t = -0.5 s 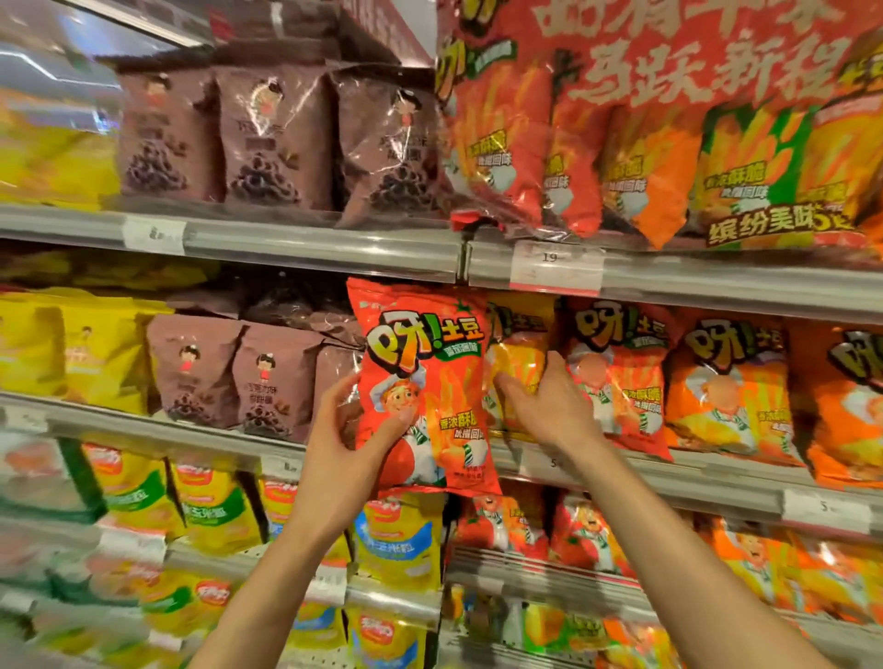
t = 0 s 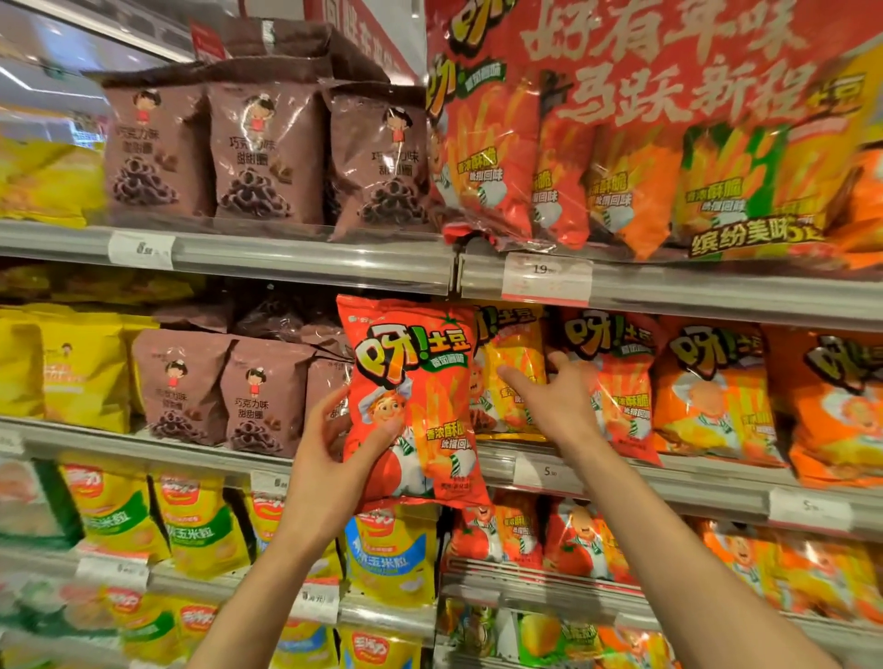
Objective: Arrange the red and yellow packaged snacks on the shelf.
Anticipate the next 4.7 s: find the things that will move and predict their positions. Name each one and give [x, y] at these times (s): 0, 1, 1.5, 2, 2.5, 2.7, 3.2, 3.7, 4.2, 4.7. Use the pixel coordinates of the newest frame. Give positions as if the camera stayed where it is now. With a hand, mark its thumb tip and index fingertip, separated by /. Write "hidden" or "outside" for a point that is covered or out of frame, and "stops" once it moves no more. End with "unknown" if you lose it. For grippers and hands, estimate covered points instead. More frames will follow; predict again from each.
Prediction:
red potato snack bag: [413, 400] [489, 372] [499, 373] [498, 373] [491, 371] stops
yellow potato snack bag: [508, 372] [662, 407] [647, 410] [638, 412] [609, 475] [643, 513] outside outside outside outside
left hand: [394, 429]/[361, 383] [485, 366]/[456, 337] [487, 378]/[463, 352] [532, 422]/[499, 362] [591, 482]/[563, 423] [622, 518]/[596, 467] outside outside outside outside/[866, 388]
right hand: [500, 360]/[550, 345] [691, 403]/[702, 384] [680, 416]/[690, 396] [667, 418]/[682, 394] [636, 490]/[649, 468] [673, 535]/[682, 515] outside outside outside outside

